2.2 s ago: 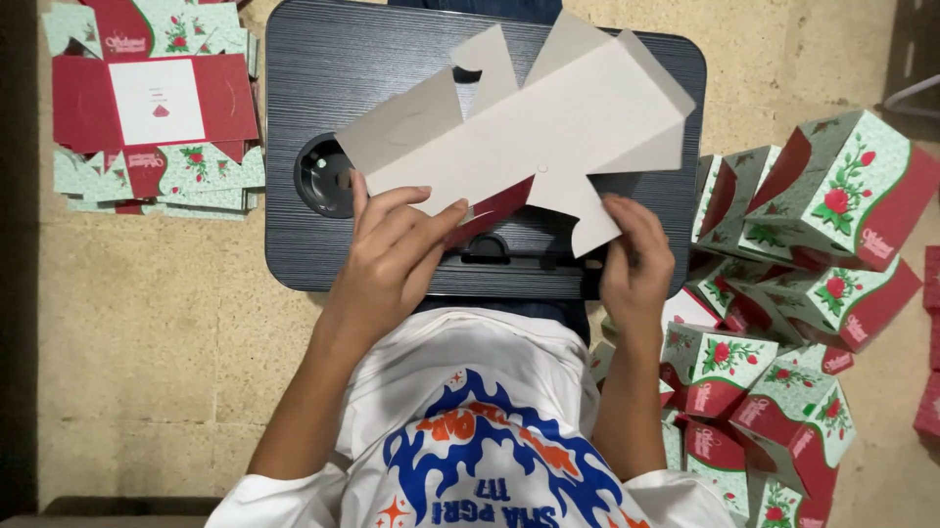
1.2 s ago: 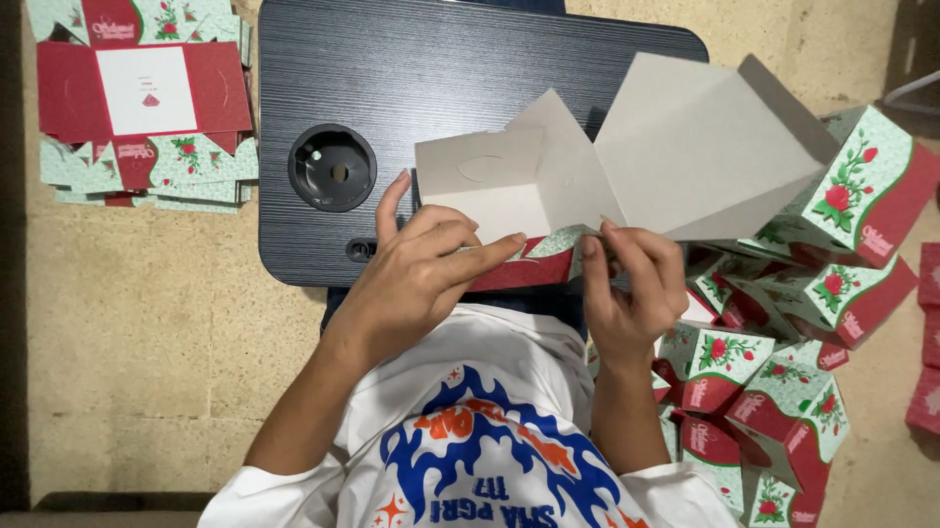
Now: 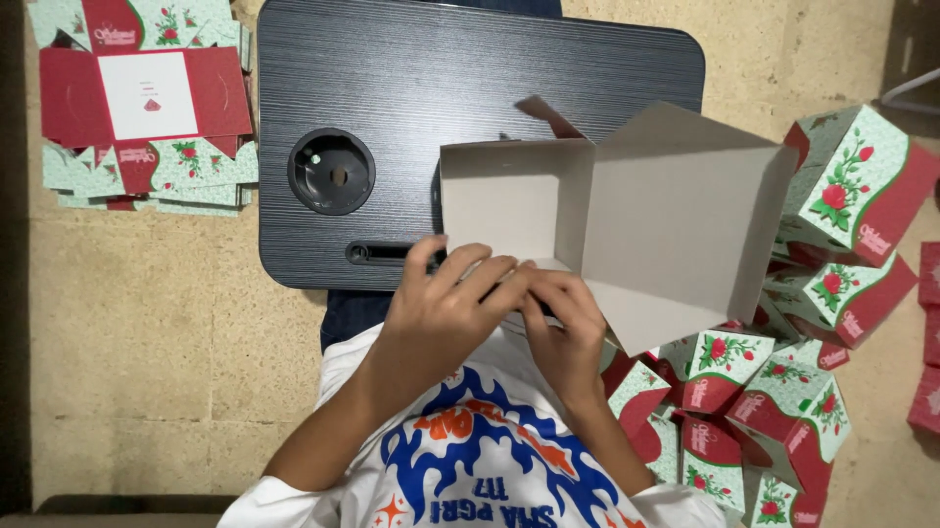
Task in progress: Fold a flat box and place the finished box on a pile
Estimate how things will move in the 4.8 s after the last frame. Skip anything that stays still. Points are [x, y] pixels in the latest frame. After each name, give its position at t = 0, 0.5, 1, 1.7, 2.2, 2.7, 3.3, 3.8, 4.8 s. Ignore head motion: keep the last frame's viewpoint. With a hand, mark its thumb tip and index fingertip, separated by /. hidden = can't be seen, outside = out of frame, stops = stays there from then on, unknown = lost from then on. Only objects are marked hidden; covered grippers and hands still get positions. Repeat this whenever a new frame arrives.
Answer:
red and green floral cardboard box: [595, 220] [629, 264] [610, 258] [574, 210] [570, 221] [582, 221] [576, 224] [544, 157] [528, 112]
left hand: [533, 292]/[527, 274] [514, 210]/[533, 214] [550, 276]/[525, 337] [537, 305]/[534, 277] [559, 305]/[561, 282] [561, 309]/[565, 304] [553, 320]/[558, 309] [542, 273]/[531, 245] [436, 122]/[437, 88]
right hand: [518, 280]/[517, 274] [525, 301]/[531, 299] [606, 318]/[619, 307] [610, 312]/[609, 328] [580, 311]/[586, 331] [540, 298]/[570, 274] [532, 295]/[590, 268] [431, 355]/[434, 346] [635, 307]/[632, 283]

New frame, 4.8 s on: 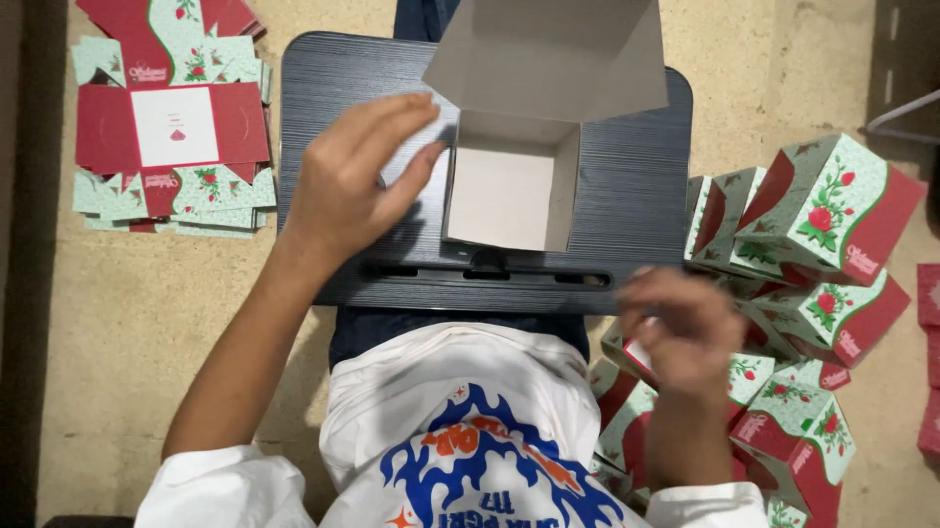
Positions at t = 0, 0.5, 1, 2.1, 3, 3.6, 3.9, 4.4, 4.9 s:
red and green floral cardboard box: [521, 139] [519, 127] [519, 172] stops
left hand: [439, 149]/[440, 119] [448, 46]/outside [452, 184]/[480, 139] [460, 191]/[476, 150] [462, 195]/[478, 157] [457, 197]/[476, 156] [462, 198]/[476, 157] [463, 200]/[475, 163] [486, 257]/[489, 207]
right hand: [625, 318]/[620, 295] [651, 62]/[648, 1] [596, 193]/[606, 152] [596, 199]/[603, 157] [592, 202]/[599, 163] [586, 206]/[593, 169] [586, 206]/[595, 169] [581, 208]/[590, 171] [574, 232]/[577, 190]

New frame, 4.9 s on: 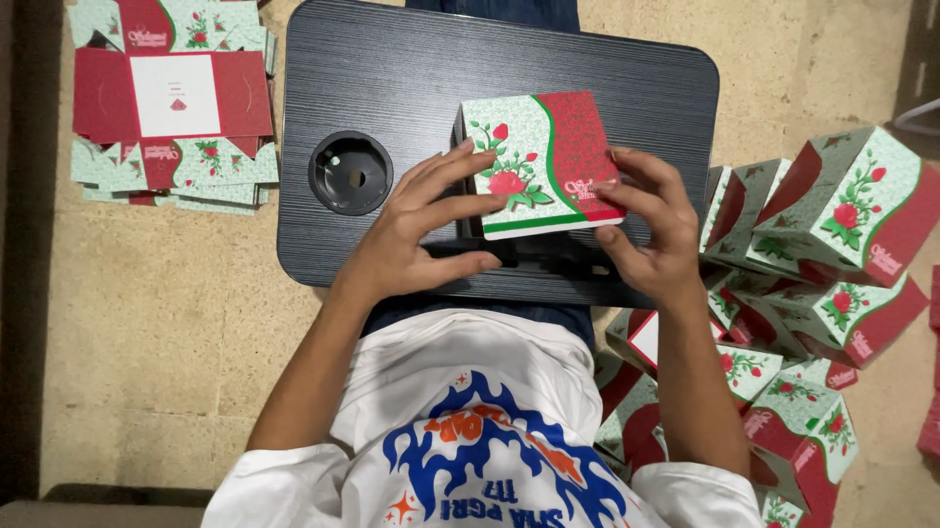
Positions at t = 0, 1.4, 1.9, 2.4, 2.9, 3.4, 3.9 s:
red and green floral cardboard box: [536, 166] [584, 213] [936, 337] stops
flat red and green floral box blank: [175, 95] [175, 95] [175, 95] [175, 95] [173, 138] [152, 143] [121, 70]
left hand: [501, 252]/[507, 200] [456, 269]/[438, 199] [163, 234]/[147, 217] [227, 250]/[179, 213] [201, 219]/[204, 210] [154, 198]/[147, 190] [74, 110]/[70, 95]
right hand: [594, 229]/[600, 185] [616, 265]/[638, 253] [934, 395]/[931, 386] [887, 386]/outside [906, 403]/outside [896, 395]/outside [871, 390]/[906, 379]

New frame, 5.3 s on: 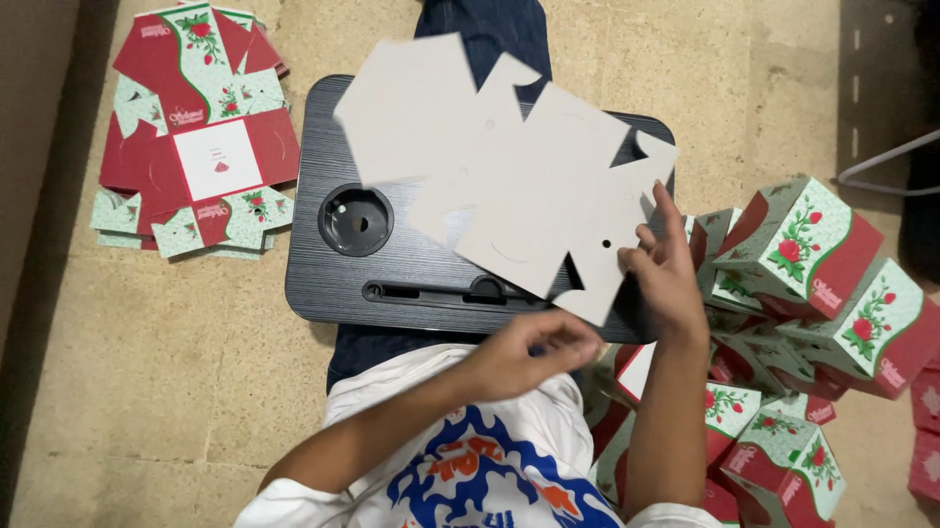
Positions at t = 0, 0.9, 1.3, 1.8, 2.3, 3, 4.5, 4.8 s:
flat red and green floral box blank: [507, 173] [462, 201] [458, 197] [453, 196] stops
left hand: [589, 357]/[600, 340] [519, 214]/[527, 192] [555, 216]/[546, 174] [560, 235]/[542, 175] stops
right hand: [620, 253]/[655, 188] [567, 227]/[570, 190] [566, 231]/[570, 202] [550, 284]/[560, 255] [559, 276]/[566, 254] [575, 235]/[571, 226] [569, 226]/[571, 211] [569, 212]/[571, 201]

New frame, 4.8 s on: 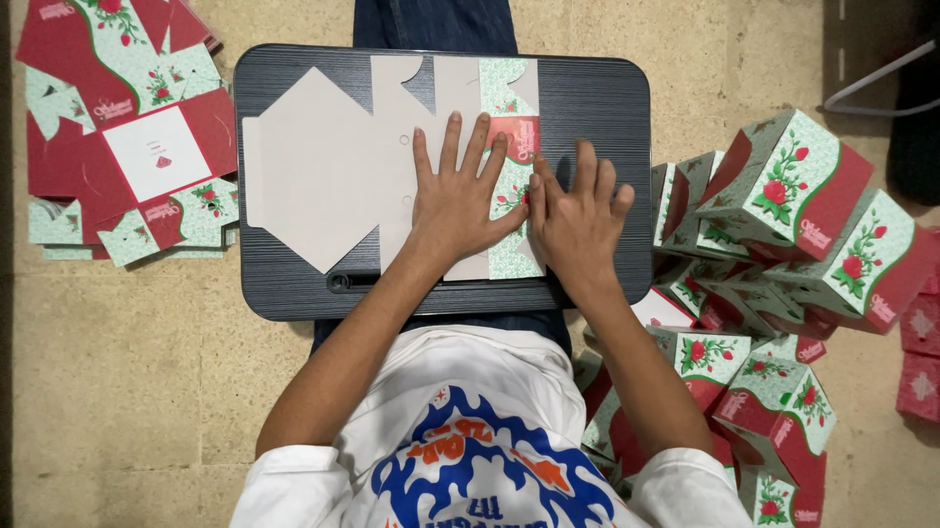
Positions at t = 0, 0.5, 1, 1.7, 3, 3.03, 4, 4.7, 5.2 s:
flat red and green floral box blank: [401, 167] [401, 168] [407, 177] [457, 185] [423, 178] stops
left hand: [530, 208]/[503, 137] [529, 208]/[503, 138] [530, 196]/[502, 130] [468, 221]/[457, 174] [488, 217]/[469, 175] [489, 216]/[469, 174] [496, 212]/[482, 169] stops
right hand: [535, 175]/[538, 162] [534, 145]/[534, 135] [537, 157]/[545, 124] [685, 199]/[632, 155] [504, 221]/[519, 195] [504, 219]/[519, 191] [501, 199]/[557, 140] [498, 172]/[555, 107] [496, 152]/[550, 85]

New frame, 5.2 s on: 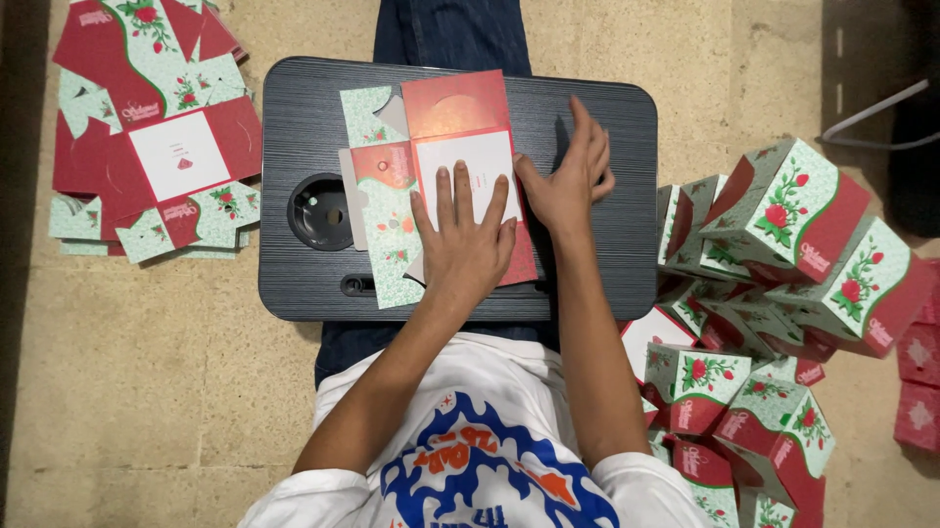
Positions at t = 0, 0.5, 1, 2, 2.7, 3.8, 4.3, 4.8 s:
flat red and green floral box blank: [445, 183] [447, 186] [461, 184] [474, 203] [505, 190] [420, 195] stops
left hand: [513, 217]/[504, 176] [513, 219]/[506, 177] [437, 190]/[445, 164] [406, 236]/[406, 208] [469, 255]/[440, 209] [503, 320]/[489, 295] [515, 240]/[501, 196] [523, 241]/[509, 191]
right hand: [517, 161]/[572, 100] [515, 129]/[564, 71] [478, 296]/[510, 207] [468, 313]/[486, 250] [587, 318]/[558, 260] [500, 261]/[468, 245] [534, 259]/[534, 249] [533, 240]/[541, 239]

